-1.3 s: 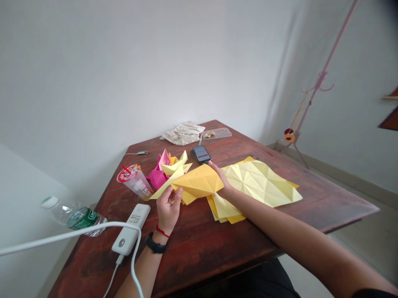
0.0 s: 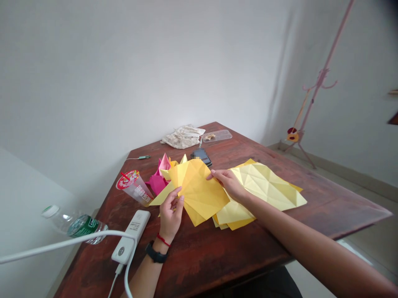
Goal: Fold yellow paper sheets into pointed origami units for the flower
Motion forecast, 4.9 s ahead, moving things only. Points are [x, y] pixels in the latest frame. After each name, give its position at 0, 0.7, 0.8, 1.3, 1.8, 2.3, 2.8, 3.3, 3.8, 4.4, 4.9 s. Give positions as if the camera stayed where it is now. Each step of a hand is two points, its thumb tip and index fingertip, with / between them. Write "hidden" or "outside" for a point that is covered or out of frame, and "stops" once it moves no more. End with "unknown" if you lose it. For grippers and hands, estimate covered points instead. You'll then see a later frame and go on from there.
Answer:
bunch of creased golden-yellow paper sheets: [198, 190] [204, 192] [204, 194] [203, 194] [202, 197] [202, 201] [198, 201] [204, 205] [203, 205] [207, 199] [206, 198]
left hand: [183, 197]/[182, 188] [184, 197]/[183, 191] [184, 197]/[184, 192] [182, 195]/[183, 194] [178, 194]/[178, 192] [180, 195]/[181, 193] [178, 192]/[179, 192] [187, 197]/[185, 189] [188, 199]/[191, 195] [192, 208]/[196, 197] [189, 202]/[191, 191]
right hand: [211, 171]/[208, 180] [211, 173]/[208, 175] [212, 173]/[209, 175] [214, 172]/[207, 170] [212, 173]/[207, 168] [208, 178]/[204, 176] [209, 172]/[202, 174] [204, 181]/[204, 179] [202, 186]/[202, 181] [206, 174]/[212, 181] [207, 175]/[214, 182]

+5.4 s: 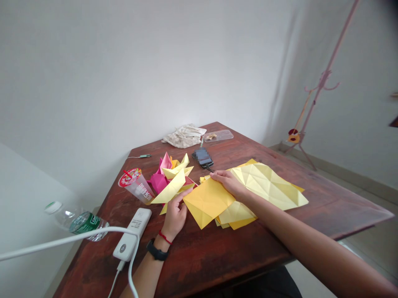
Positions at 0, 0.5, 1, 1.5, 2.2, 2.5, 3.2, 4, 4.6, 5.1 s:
bunch of creased golden-yellow paper sheets: [208, 201] [207, 201] [207, 201] [207, 199] [202, 192] [198, 189] [172, 177] [185, 181] [188, 184] [186, 185]
left hand: [188, 202]/[194, 191] [187, 200]/[192, 190] [187, 200]/[192, 190] [188, 199]/[192, 192] [189, 197]/[188, 208] [185, 195]/[178, 211] [165, 187]/[171, 186] [177, 189]/[182, 189] [187, 195]/[186, 193] [187, 195]/[183, 187]
right hand: [209, 173]/[214, 182] [209, 173]/[214, 179] [209, 174]/[215, 179] [210, 172]/[216, 180] [217, 170]/[212, 169] [216, 168]/[211, 166] [206, 178]/[205, 170] [205, 192]/[196, 186] [206, 194]/[198, 190] [204, 197]/[199, 193]

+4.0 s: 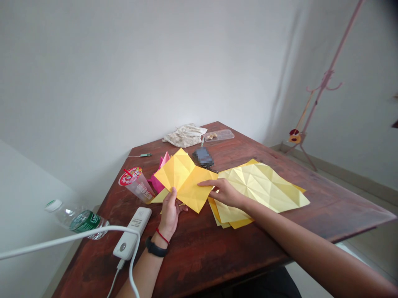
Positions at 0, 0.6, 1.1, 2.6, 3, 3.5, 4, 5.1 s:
left hand: [178, 188]/[182, 189] [187, 195]/[187, 192] [188, 195]/[183, 187] [187, 194]/[182, 186] [187, 194]/[182, 186] [187, 194]/[182, 186] [187, 194]/[183, 187] [200, 207]/[195, 198]
right hand: [206, 192]/[197, 186] [206, 194]/[199, 189] [205, 197]/[199, 192] [204, 199]/[199, 192] [203, 199]/[198, 192] [204, 200]/[198, 193] [204, 200]/[198, 193] [202, 189]/[202, 191]

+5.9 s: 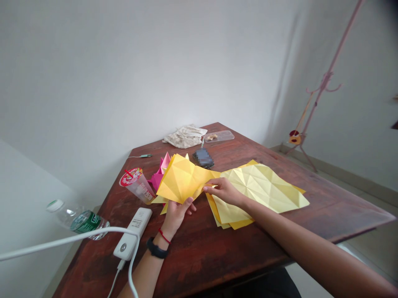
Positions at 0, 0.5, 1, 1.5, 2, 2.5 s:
bunch of creased golden-yellow paper sheets: [185, 180] [185, 180] [184, 180] [184, 180] [186, 180] [197, 171]
left hand: [193, 198]/[193, 197] [190, 195]/[190, 197] [191, 195]/[190, 197] [190, 196]/[191, 198] [193, 197]/[193, 198] [192, 196]/[179, 182]
right hand: [203, 189]/[203, 192] [202, 193]/[202, 194] [203, 195]/[201, 194] [203, 195]/[201, 194] [204, 188]/[203, 194] [208, 177]/[207, 185]

